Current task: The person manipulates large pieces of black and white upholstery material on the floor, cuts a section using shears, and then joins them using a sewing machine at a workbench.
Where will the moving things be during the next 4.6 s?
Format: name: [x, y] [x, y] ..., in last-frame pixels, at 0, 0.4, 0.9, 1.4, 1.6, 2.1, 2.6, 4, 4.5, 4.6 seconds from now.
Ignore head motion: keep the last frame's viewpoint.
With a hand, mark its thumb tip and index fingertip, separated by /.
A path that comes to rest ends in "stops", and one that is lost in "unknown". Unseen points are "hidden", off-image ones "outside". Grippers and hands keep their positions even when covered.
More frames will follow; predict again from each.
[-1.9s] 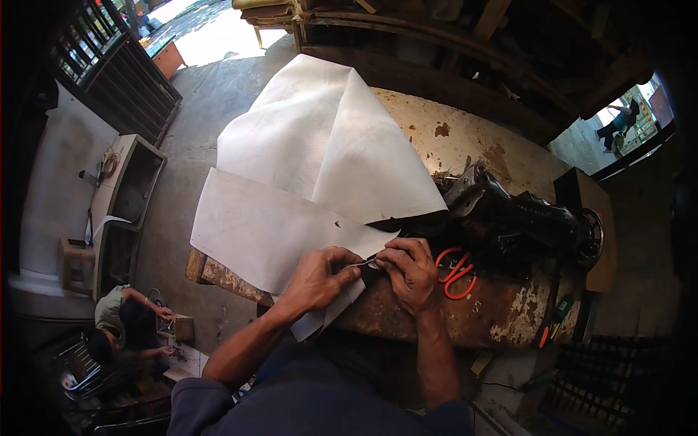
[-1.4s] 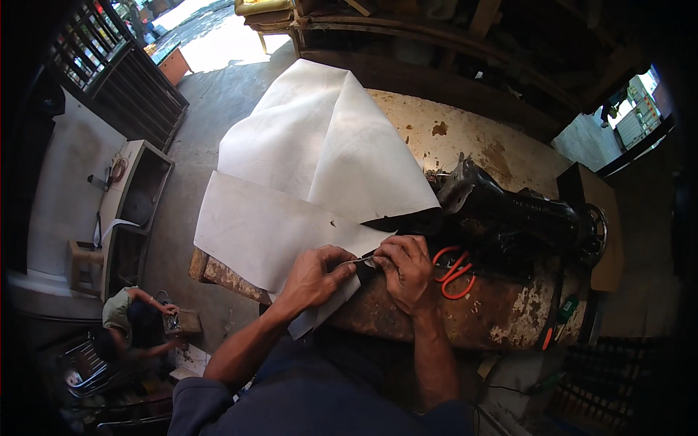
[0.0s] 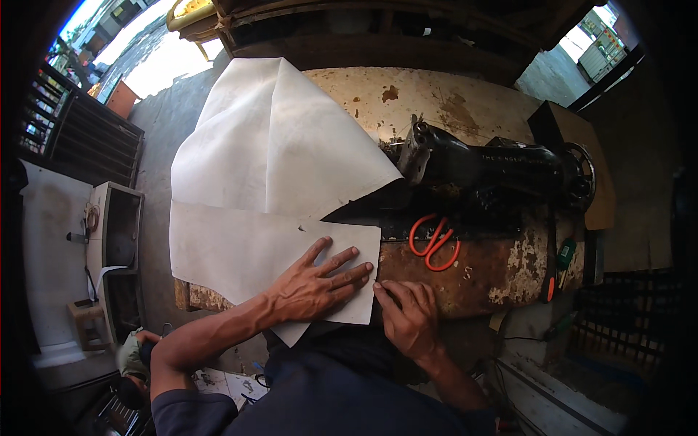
white and black upholstery material: [273, 196] [274, 195] [271, 168] [284, 169] [284, 163] stops
left hand: [340, 300]/[361, 283] [346, 302]/[362, 279] [352, 210]/[362, 187] [374, 233]/[382, 205] [377, 235]/[387, 204] [377, 238]/[387, 207] [374, 239]/[387, 205] [375, 239]/[394, 211] stops
right hand: [386, 305]/[376, 290] [330, 335]/[326, 335] [351, 318]/[346, 321] [350, 322]/[346, 325] [351, 322]/[346, 325] [402, 246]/[399, 240] [408, 232]/[411, 230] [598, 169]/[588, 175] [597, 168]/[584, 168] [602, 187]/[589, 183]

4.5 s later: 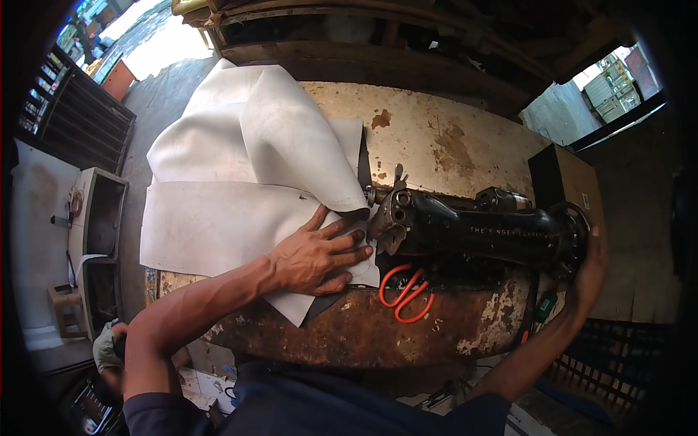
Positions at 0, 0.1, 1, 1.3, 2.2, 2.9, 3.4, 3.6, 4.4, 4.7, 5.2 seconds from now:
right hand: [595, 229]/[580, 224] [595, 250]/[582, 241] [397, 177]/[379, 185] [402, 176]/[382, 183] [404, 177]/[384, 183] [511, 276]/[507, 269] [563, 144]/[559, 159] [571, 186]/[569, 200] [578, 197]/[576, 206] [596, 232]/[582, 228] [564, 190]/[559, 208]

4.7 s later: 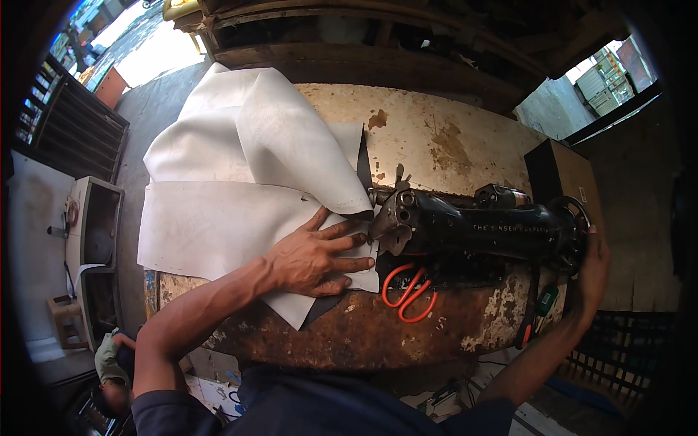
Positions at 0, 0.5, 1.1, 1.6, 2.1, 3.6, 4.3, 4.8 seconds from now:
white and black upholstery material: [256, 189] [256, 189] [251, 188] [255, 187] [252, 186] [254, 203] [244, 234] [256, 228]
left hand: [344, 279]/[371, 263] [340, 276]/[369, 260] [344, 278]/[373, 262] [343, 276]/[372, 260] [341, 270]/[372, 254] [299, 273]/[310, 247] [307, 399]/[295, 389] [344, 294]/[383, 274]
right hand: [595, 220]/[580, 217] [560, 181]/[556, 199] [591, 252]/[590, 235] [412, 174]/[383, 173] [407, 204]/[388, 186] [352, 331]/[339, 322] [353, 346]/[347, 333] [350, 351]/[331, 341]

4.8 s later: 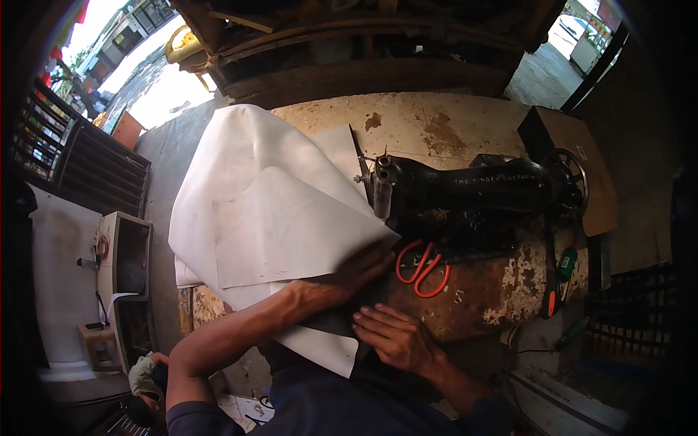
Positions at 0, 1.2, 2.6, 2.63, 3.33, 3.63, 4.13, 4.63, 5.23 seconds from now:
white and black upholstery material: [278, 227] [275, 220] [274, 209] [288, 206] stops
left hand: [363, 281]/[396, 256] [319, 291]/[337, 272] [305, 251]/[311, 228] [315, 275]/[322, 252] [344, 276]/[368, 255] [345, 275]/[369, 254] [354, 295]/[373, 263] stops
right hand: [374, 338]/[355, 327] [364, 335]/[352, 317] [357, 337]/[353, 325] [356, 337]/[353, 326] [357, 340]/[352, 326] [360, 340]/[353, 327] [372, 335]/[361, 322] [379, 329]/[363, 313] [381, 327]/[365, 308]

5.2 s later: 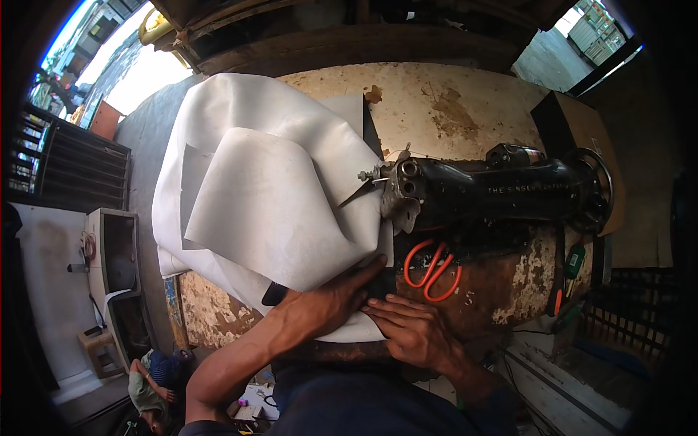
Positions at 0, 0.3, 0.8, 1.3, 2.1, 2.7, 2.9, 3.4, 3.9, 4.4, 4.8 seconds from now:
white and black upholstery material: [270, 203] [271, 200] [270, 196] [270, 191] [269, 188] [268, 185] [268, 185] [262, 190] [264, 189] [266, 182] [267, 181]
left hand: [358, 295]/[381, 260] [359, 292]/[381, 256] [357, 282]/[381, 248] [358, 275]/[382, 240] [356, 270]/[380, 239] [357, 266]/[379, 235] [358, 266]/[379, 236] [360, 263]/[384, 233] [360, 266]/[379, 234] [362, 259]/[389, 230] [337, 241]/[374, 214]
right hand: [386, 330]/[369, 312] [386, 327]/[369, 310] [382, 325]/[366, 305] [382, 319]/[367, 297] [381, 308]/[361, 285] [378, 306]/[363, 282] [378, 306]/[363, 282] [475, 287]/[474, 264] [609, 165]/[600, 186] [623, 218]/[612, 227] [436, 190]/[421, 181]

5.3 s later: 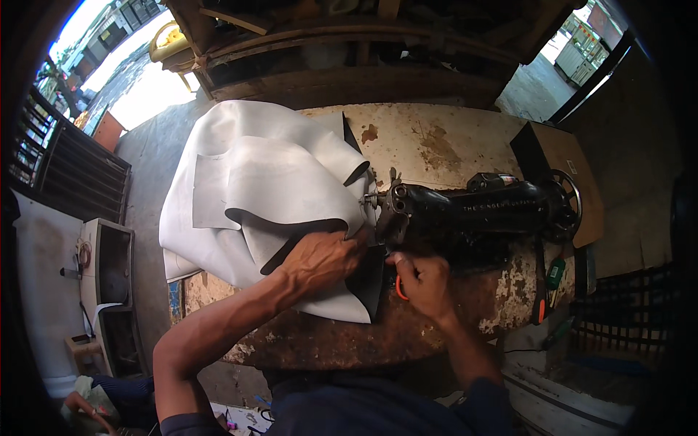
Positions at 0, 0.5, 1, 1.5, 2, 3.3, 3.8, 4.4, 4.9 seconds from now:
white and black upholstery material: [270, 205] [273, 203] [276, 207] [272, 208] [268, 210] [270, 214] [273, 225] [280, 212] [281, 216]
left hand: [350, 257]/[359, 243] [342, 253]/[360, 237] [361, 269]/[369, 262] [362, 277]/[375, 262] [365, 277]/[379, 261] [310, 296]/[335, 270] [337, 352]/[324, 345] [341, 267]/[363, 247] [356, 287]/[368, 268]
right hand: [399, 270]/[391, 249] [381, 296]/[365, 280] [380, 297]/[368, 285] [388, 245]/[392, 244] [388, 244]/[396, 249] [373, 311]/[363, 288] [373, 322]/[363, 301] [372, 322]/[364, 303] [368, 327]/[362, 308]

